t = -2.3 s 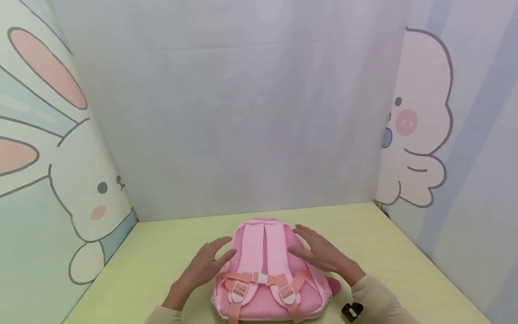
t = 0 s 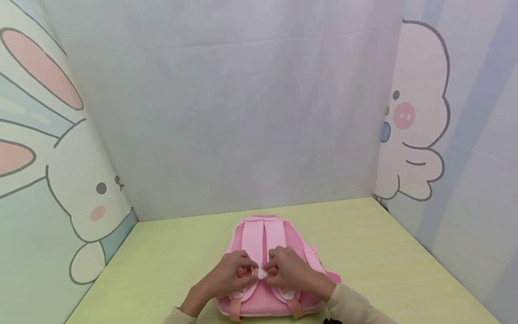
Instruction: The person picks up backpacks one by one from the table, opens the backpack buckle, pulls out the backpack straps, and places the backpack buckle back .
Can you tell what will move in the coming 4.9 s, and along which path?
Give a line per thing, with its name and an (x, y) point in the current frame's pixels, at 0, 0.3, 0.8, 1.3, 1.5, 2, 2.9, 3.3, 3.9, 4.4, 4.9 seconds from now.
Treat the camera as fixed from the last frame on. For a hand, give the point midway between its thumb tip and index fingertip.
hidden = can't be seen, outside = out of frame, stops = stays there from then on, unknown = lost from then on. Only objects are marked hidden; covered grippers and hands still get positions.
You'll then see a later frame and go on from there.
left hand: (258, 280) (258, 279) (257, 279) (256, 278) (256, 278) (255, 278) (254, 278) (254, 278) (244, 275) stops
right hand: (263, 281) (264, 281) (265, 280) (269, 278) (271, 275) (277, 276) (262, 279) (257, 278) stops

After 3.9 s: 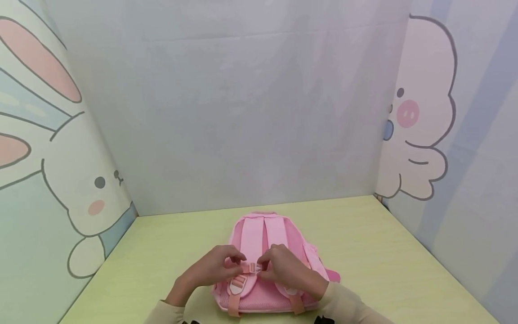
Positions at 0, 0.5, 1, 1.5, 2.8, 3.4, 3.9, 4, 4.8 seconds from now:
left hand: (244, 272) (242, 272) (242, 271) (244, 268) (249, 269) (252, 262) (251, 266) stops

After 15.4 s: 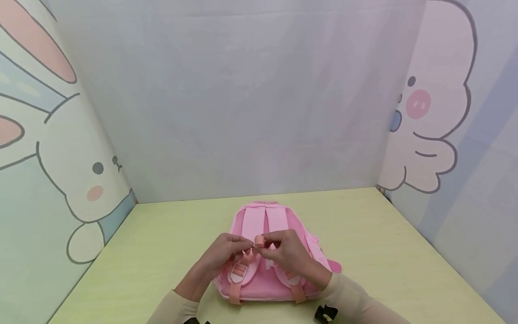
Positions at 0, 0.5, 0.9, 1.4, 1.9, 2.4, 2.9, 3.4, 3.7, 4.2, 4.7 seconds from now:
peach chest strap with white buckle: (258, 243) (258, 245) (258, 245) (258, 247) (259, 245) (261, 241) (260, 238) (260, 234) (266, 231) (269, 228) (264, 256)
left hand: (253, 250) (253, 248) (253, 250) (252, 251) (253, 252) (257, 246) (259, 239) (261, 249) (261, 252) (260, 252) (253, 245)
right hand: (255, 252) (254, 255) (255, 254) (255, 256) (255, 255) (257, 250) (257, 249) (260, 242) (267, 234) (270, 232) (265, 262)

